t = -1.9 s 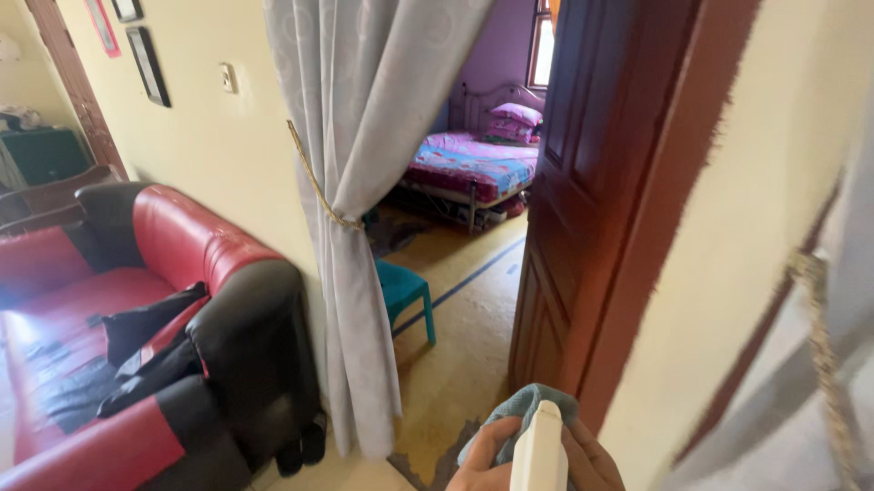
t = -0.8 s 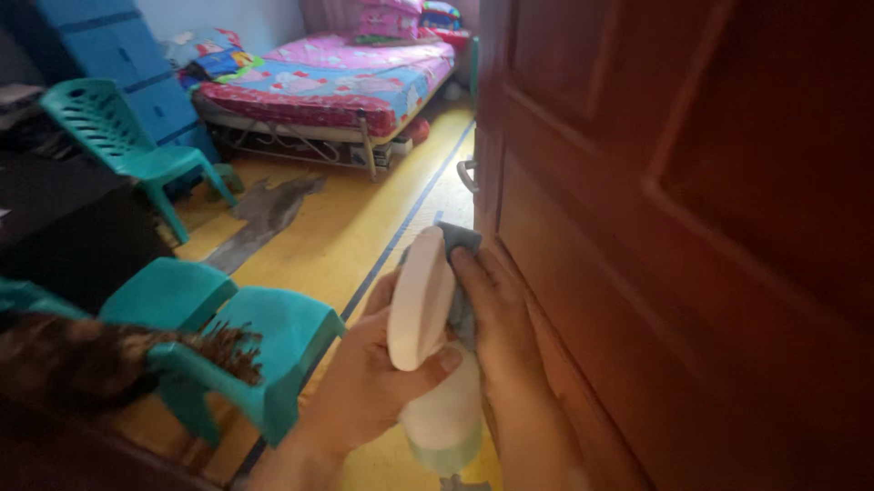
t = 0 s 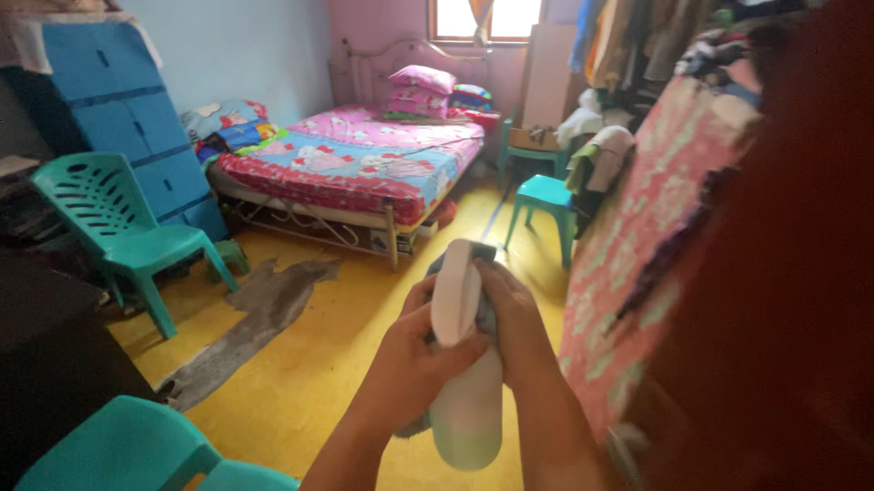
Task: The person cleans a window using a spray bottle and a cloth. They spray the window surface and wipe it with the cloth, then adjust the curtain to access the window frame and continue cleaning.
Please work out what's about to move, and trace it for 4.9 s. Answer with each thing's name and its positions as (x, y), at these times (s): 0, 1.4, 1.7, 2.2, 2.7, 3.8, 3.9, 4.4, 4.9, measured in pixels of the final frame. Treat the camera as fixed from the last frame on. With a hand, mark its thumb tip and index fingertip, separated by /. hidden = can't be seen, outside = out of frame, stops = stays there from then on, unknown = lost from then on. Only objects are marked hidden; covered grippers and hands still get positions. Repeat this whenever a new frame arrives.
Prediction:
white spray bottle with green liquid: (464, 368) (504, 144) (509, 124) (518, 109) (514, 95) (491, 80) (486, 82) (468, 102) (466, 107)
blue-grey cloth: (482, 307) (495, 113) (506, 98) (516, 88) (512, 76) (485, 69) (478, 73) (458, 97) (457, 103)
left hand: (482, 348)/(480, 315) (510, 135)/(512, 125) (515, 117)/(519, 110) (523, 103)/(526, 97) (519, 89)/(520, 84) (495, 77)/(493, 73) (490, 79)/(487, 76) (473, 101)/(469, 99) (471, 106)/(468, 104)
right hand: (486, 265)/(467, 262) (517, 123)/(512, 116) (524, 108)/(520, 103) (533, 94)/(527, 91) (526, 77)/(520, 77) (496, 64)/(488, 70) (489, 68)/(481, 76) (459, 119)/(455, 129) (451, 147)/(450, 156)

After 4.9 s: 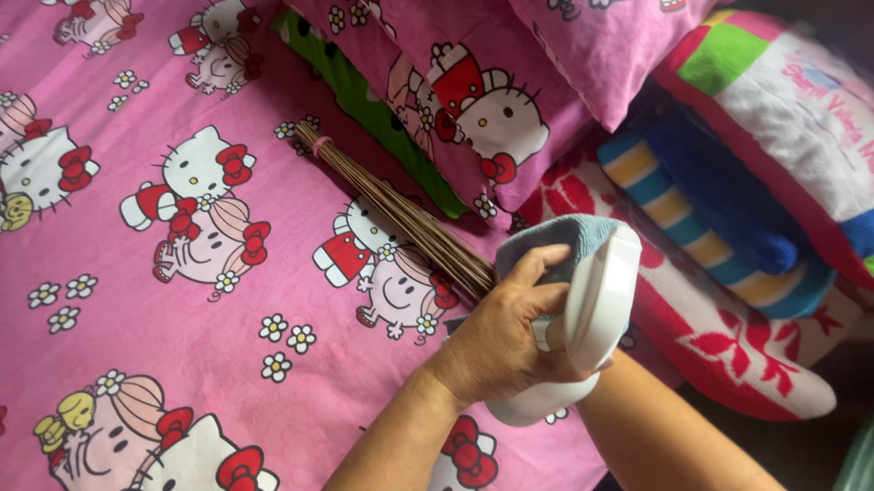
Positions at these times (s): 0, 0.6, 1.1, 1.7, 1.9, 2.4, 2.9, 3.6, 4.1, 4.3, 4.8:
white spray bottle with green liquid: (574, 334) (554, 353) (488, 369) outside outside outside outside outside outside outside outside
blue-grey cloth: (553, 245) (502, 228) (560, 299) outside outside outside outside outside outside outside outside
stick broom: (410, 221) (245, 203) (96, 404) hidden hidden hidden hidden hidden hidden hidden hidden
left hand: (604, 373)/(607, 319) (505, 426)/(535, 341) (534, 441)/(539, 334) outside outside outside outside outside outside outside outside
right hand: (500, 261)/(490, 275) (430, 288)/(438, 291) (440, 272)/(443, 271) outside outside outside outside outside outside outside outside

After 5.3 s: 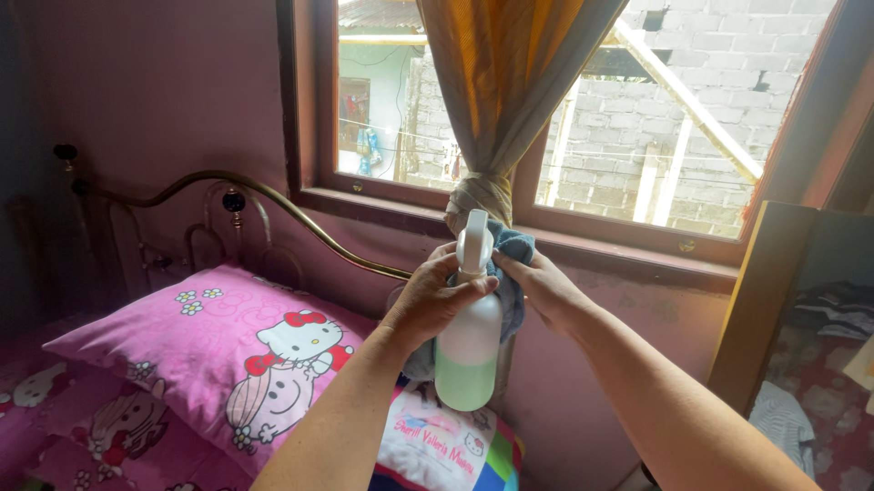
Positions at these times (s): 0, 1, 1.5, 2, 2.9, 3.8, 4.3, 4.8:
white spray bottle with green liquid: (468, 319) (456, 296) (454, 274) (457, 274) (452, 283) (473, 222) (465, 233) (442, 156)
blue-grey cloth: (508, 284) (487, 267) (490, 257) (494, 255) (485, 266) (498, 233) (495, 229) (474, 146)
left hand: (492, 282)/(493, 265) (489, 270)/(490, 259) (493, 263)/(499, 252) (504, 273)/(511, 258) (495, 292)/(499, 279) (506, 324)/(521, 319) (513, 327)/(523, 326) (500, 265)/(515, 267)
right hand: (500, 251)/(492, 249) (498, 252)/(525, 239) (504, 278)/(523, 256) (500, 277)/(510, 272) (526, 265)/(532, 261) (514, 339)/(521, 336) (507, 364)/(515, 357) (495, 369)/(502, 363)

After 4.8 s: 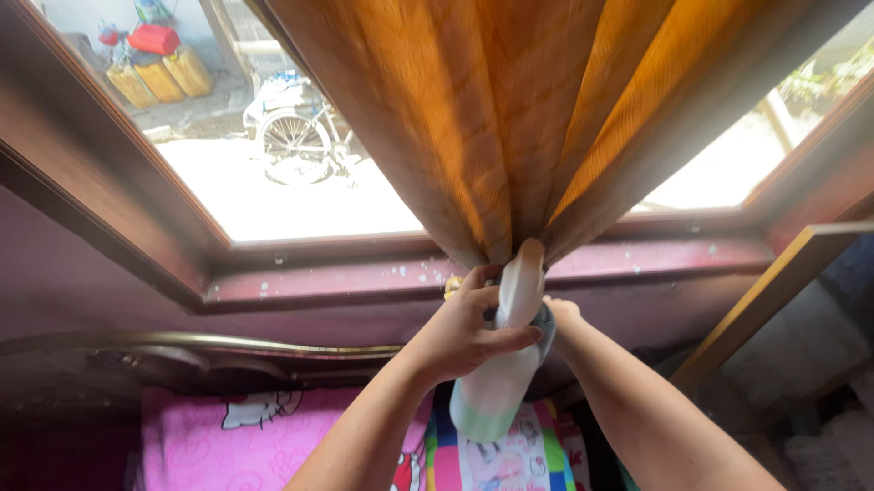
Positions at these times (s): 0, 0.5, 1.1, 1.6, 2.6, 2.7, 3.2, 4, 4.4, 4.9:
white spray bottle with green liquid: (503, 355) hidden (320, 264) (363, 273) (366, 255) (365, 256) (385, 282) stops
blue-grey cloth: (542, 327) hidden (372, 180) (409, 231) (433, 275) (429, 275) (457, 283) stops
orange curtain: (512, 116) (554, 28) (586, 78) (614, 122) (614, 122) (614, 122) (616, 96) (575, 104) (576, 37) (569, 5)
left hand: (536, 340)/(531, 305) (478, 247)/(474, 203) (434, 235)/(435, 196) (437, 277)/(432, 246) (436, 273)/(376, 225) (430, 273)/(363, 232) (543, 338)/(519, 300) (525, 298)/(520, 268) (549, 220)/(517, 190) (610, 232)/(568, 182)
right hand: (499, 344)/(497, 327) (473, 273)/(469, 259) (430, 225)/(427, 191) (470, 244)/(470, 219) (483, 296)/(487, 265) (484, 294)/(484, 260) (514, 301)/(501, 299) (567, 346)/(558, 266) (555, 281)/(558, 205) (571, 213)/(561, 201)

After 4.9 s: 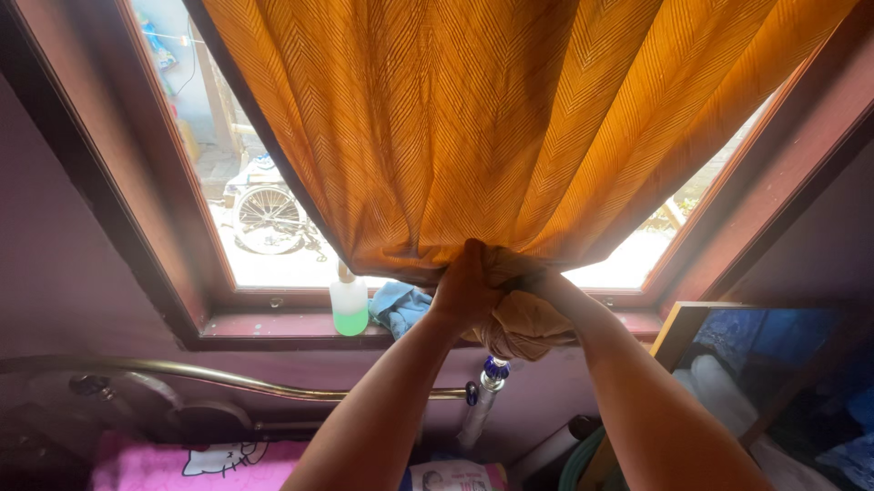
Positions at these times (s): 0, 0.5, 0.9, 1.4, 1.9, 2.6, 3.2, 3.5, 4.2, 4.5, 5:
orange curtain: (485, 136) (495, 137) (467, 141) (474, 144) (458, 131) (447, 134) (409, 132) (428, 135) (445, 137) (478, 121) (516, 82)
left hand: (514, 288)/(487, 251) (481, 257)/(452, 252) (520, 279)/(484, 250) (483, 245)/(456, 233) (499, 275)/(493, 252) (465, 371)/(474, 332) (502, 391)/(508, 366) (474, 357)/(471, 323) (281, 136)/(289, 146) (358, 102)/(398, 120) (507, 75)/(510, 79)
right hand: (495, 275)/(490, 266) (518, 271)/(511, 248) (533, 269)/(548, 243) (526, 277)/(529, 255) (620, 156)/(670, 171) (628, 135)/(719, 129) (490, 212)/(503, 210) (509, 206)/(505, 224) (532, 191)/(517, 185) (619, 116)/(587, 97) (563, 94)/(528, 104)

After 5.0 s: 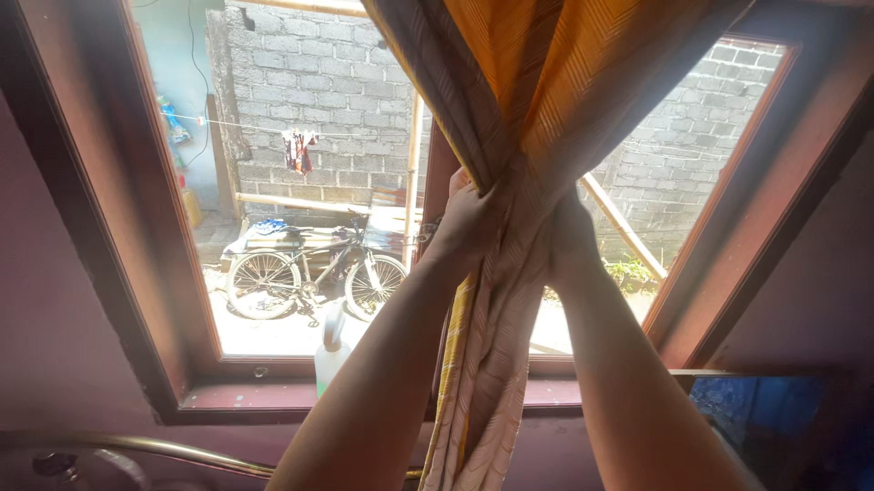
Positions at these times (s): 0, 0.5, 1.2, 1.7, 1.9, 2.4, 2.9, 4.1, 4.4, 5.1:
orange curtain: (519, 157) (541, 119) (531, 72) (509, 88) (522, 56) (548, 71) (515, 54) (584, 104) (573, 115) (538, 106)
left hand: (518, 156)/(516, 156) (565, 182)/(534, 116) (533, 167)/(511, 156) (451, 160)/(389, 106) (390, 106)/(321, 114) (554, 201)/(570, 184) (512, 159)/(486, 140) (546, 187)/(601, 177) (573, 190)/(571, 166) (522, 138)/(491, 118)
right hand: (565, 170)/(531, 177) (526, 182)/(497, 180) (553, 251)/(540, 207) (595, 207)/(578, 202) (601, 184)/(577, 196) (508, 270)/(490, 299) (475, 271)/(535, 204) (564, 249)/(521, 252) (558, 255)/(486, 240) (498, 275)/(511, 245)

